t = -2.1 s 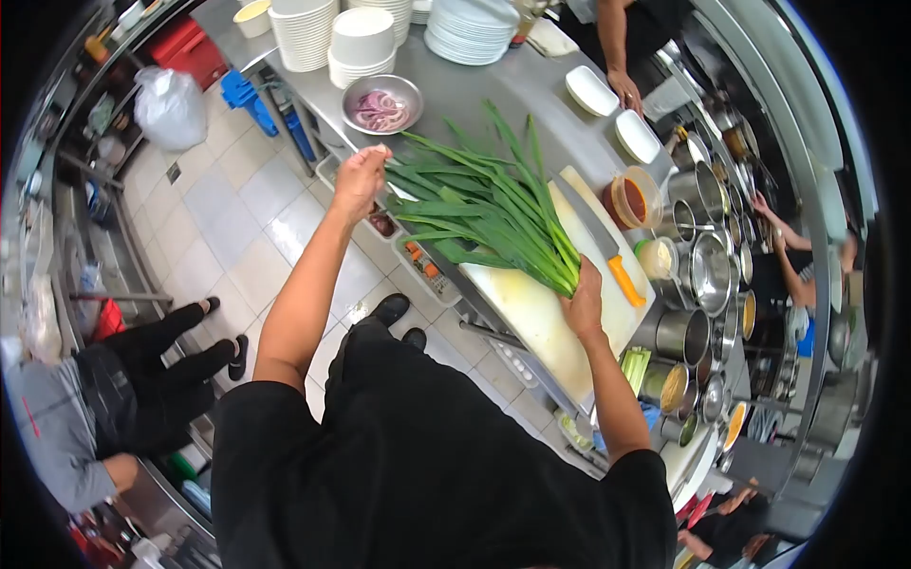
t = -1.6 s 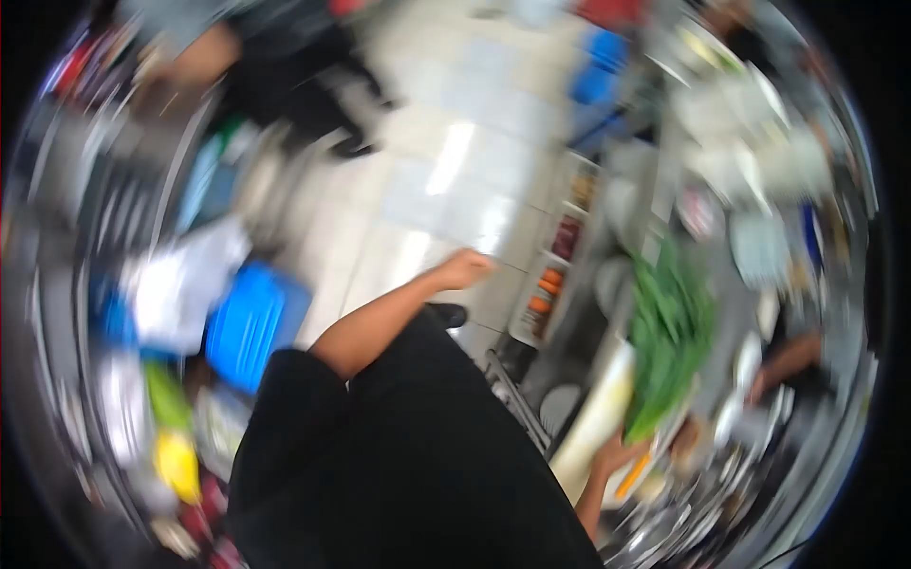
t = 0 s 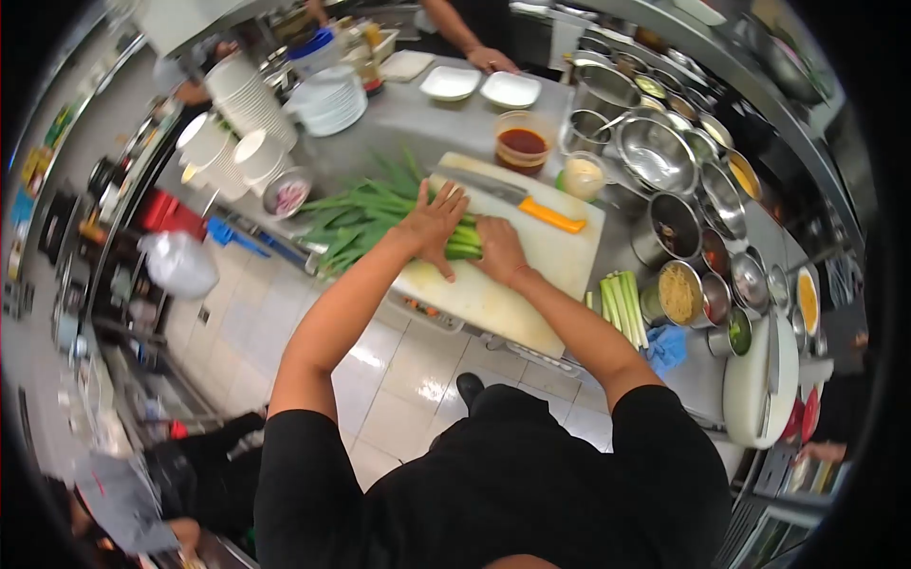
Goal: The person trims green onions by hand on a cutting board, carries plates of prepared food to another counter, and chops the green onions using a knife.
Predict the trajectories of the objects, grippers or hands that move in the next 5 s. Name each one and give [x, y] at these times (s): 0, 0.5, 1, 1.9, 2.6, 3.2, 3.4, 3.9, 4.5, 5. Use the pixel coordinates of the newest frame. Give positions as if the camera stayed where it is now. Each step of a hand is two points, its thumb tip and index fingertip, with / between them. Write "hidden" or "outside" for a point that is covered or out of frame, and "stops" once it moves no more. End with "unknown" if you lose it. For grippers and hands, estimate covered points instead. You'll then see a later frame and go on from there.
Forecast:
knife with orange handle: [515, 198] [515, 198] [515, 198] [515, 198] [515, 197] [523, 257] [508, 269] [487, 264] [520, 259] [521, 260]
left hand: [445, 276]/[462, 200] [426, 255]/[434, 222] [398, 248]/[419, 208] [482, 278]/[481, 202] [472, 240]/[473, 215] [469, 229]/[472, 219] [471, 230]/[475, 220] [472, 232]/[480, 221] [471, 234]/[480, 223] [466, 226]/[476, 211]
right hand: [472, 259]/[478, 219] [460, 251]/[464, 218] [460, 254]/[467, 221] [468, 247]/[471, 225] [507, 224]/[516, 198] [510, 279]/[522, 271] [494, 281]/[508, 285] [478, 279]/[487, 287] [507, 276]/[521, 272] [552, 394]/[551, 387]

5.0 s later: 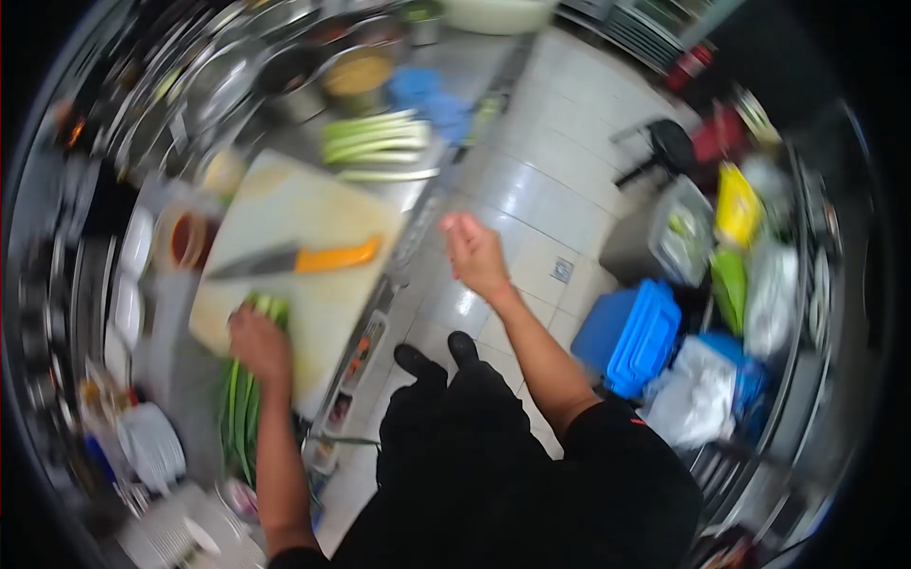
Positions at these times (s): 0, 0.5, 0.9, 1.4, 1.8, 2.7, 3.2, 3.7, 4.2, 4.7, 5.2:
bunch of green onions: [249, 391] [246, 385] [244, 381] [277, 412] [287, 402] [274, 378] [274, 398] [248, 401] [240, 412] [240, 408] [236, 403]
knife with orange handle: [295, 260] [295, 260] [295, 260] [295, 260] [295, 260] [295, 260] [295, 260] [295, 260] [295, 260] [297, 265] [299, 298]
white square plate: hidden hidden hidden hidden hidden hidden [490, 211] [554, 149] outside hidden hidden
left hand: [256, 322]/[241, 309] [497, 315]/[489, 284] [249, 305]/[237, 297] [250, 315]/[238, 304] [250, 318]/[239, 309] [259, 313]/[253, 303] [263, 311]/[255, 300] [259, 315]/[248, 306] stops
right hand: [446, 232]/[438, 232] [626, 429]/[619, 429] [569, 478]/[567, 476] [395, 341]/[392, 342] [364, 310]/[371, 315] [386, 183]/[386, 180] [490, 224]/[490, 220] [573, 169]/[568, 175] [361, 234]/[349, 211] [317, 280]/[310, 266] [313, 319]/[319, 308]

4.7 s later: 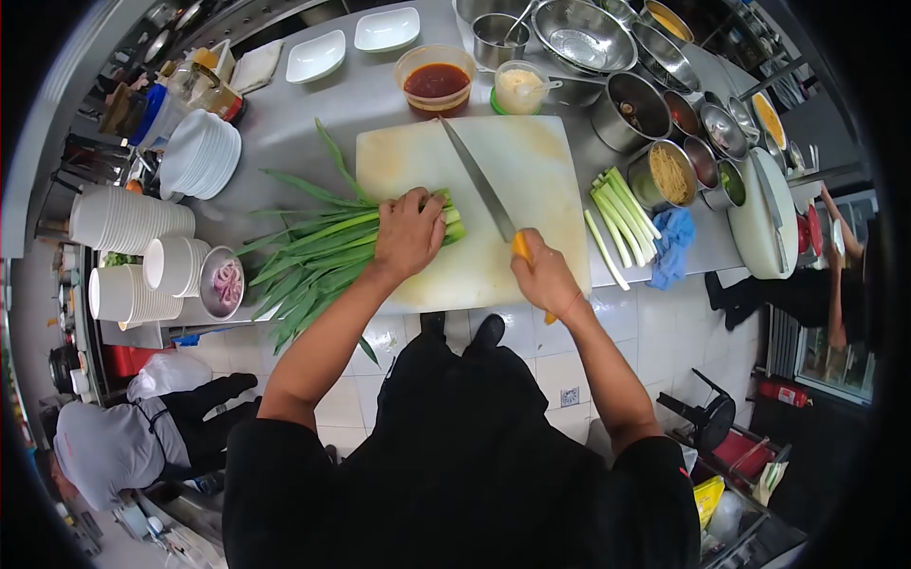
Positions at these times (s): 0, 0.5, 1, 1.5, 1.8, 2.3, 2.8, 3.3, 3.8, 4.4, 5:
knife with orange handle: [503, 223] [483, 249] [482, 262] [465, 223] [480, 244] [466, 226] [476, 252] [472, 229] [462, 226] [462, 236] [466, 245]
left hand: [440, 218]/[441, 201] [439, 221]/[441, 200] [437, 220]/[441, 201] [436, 220]/[440, 201] [432, 218]/[436, 201] [433, 221]/[438, 202] [431, 221]/[435, 204] [428, 218]/[429, 201] [428, 222]/[430, 205] [425, 221]/[427, 206] [421, 221]/[422, 207]
right hand: [515, 262]/[519, 246] [487, 284]/[500, 284] [493, 302]/[503, 301] [474, 250]/[482, 248] [485, 273]/[497, 272] [470, 256]/[479, 255] [482, 282]/[495, 279] [474, 253]/[483, 252] [463, 254]/[471, 252] [467, 262]/[474, 258] [465, 268]/[476, 264]

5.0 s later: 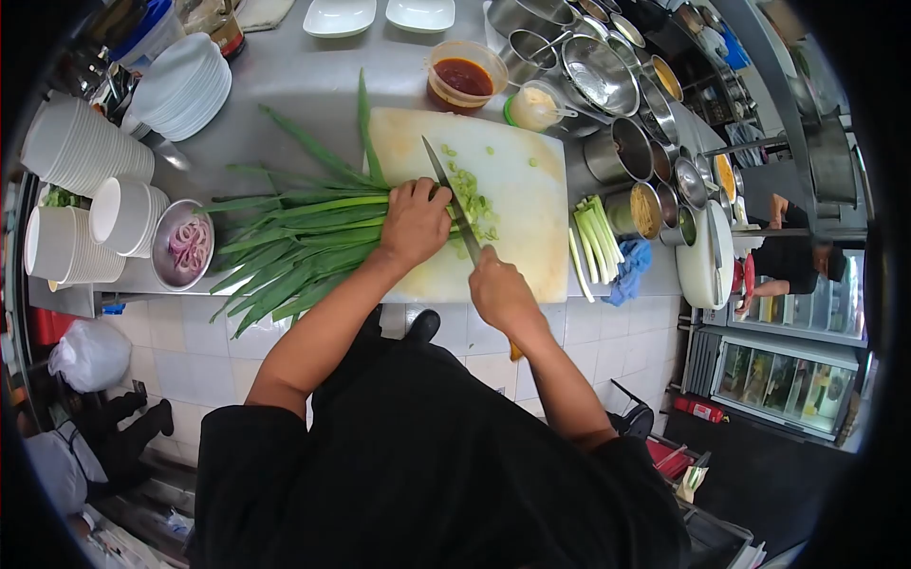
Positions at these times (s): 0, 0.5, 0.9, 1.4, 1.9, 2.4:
knife with orange handle: [471, 243] [485, 230] [477, 254] [466, 230] [452, 224] [468, 253]
right hand: [478, 266]/[486, 263] [493, 260]/[501, 258] [491, 285]/[501, 285] [473, 254]/[480, 253] [460, 250]/[466, 246] [474, 277]/[484, 276]

